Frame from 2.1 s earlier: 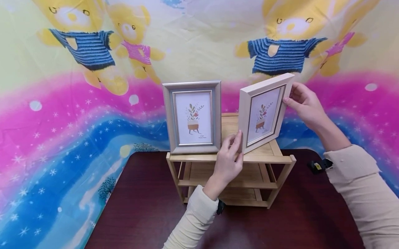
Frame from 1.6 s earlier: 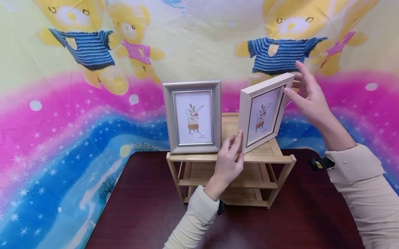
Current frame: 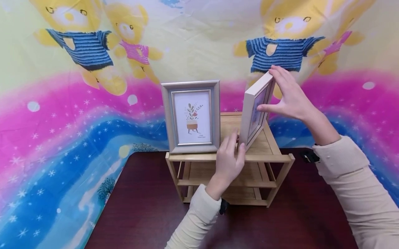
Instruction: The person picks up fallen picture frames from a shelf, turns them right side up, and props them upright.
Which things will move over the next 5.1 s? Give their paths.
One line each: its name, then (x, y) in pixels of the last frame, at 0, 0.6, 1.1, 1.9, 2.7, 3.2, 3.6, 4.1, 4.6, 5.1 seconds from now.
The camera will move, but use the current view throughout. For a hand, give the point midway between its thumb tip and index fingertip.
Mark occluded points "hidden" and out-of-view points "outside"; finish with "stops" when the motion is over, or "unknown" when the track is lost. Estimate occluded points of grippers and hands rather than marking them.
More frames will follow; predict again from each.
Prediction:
left hand: (243, 135) (250, 128) (254, 127) (263, 129) (257, 132) (258, 124) (255, 122) (248, 120) (245, 122) (244, 123)
right hand: (264, 87) (265, 87) (263, 87) (265, 92) (267, 93) (269, 92) (268, 92) (261, 93) (254, 95) (251, 97)

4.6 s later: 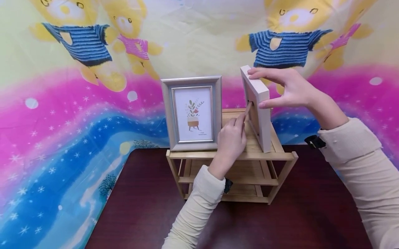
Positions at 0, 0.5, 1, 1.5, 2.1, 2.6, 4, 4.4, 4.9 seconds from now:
left hand: (247, 119) (246, 121) (254, 125) (257, 125) (258, 123) (256, 124) (249, 124) (244, 123) (243, 126)
right hand: (257, 92) (254, 94) (254, 93) (253, 95) (250, 89) (254, 81) (265, 71) (267, 71) (276, 69)

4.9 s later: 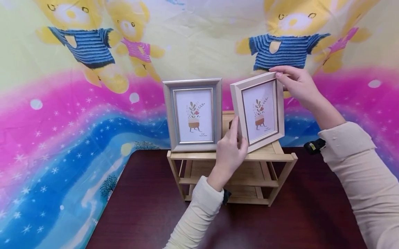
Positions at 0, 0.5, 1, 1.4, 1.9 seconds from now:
left hand: (243, 127) (245, 135) (242, 134) (241, 135) (238, 136)
right hand: (275, 71) (277, 72) (284, 74) (289, 76) (292, 78)

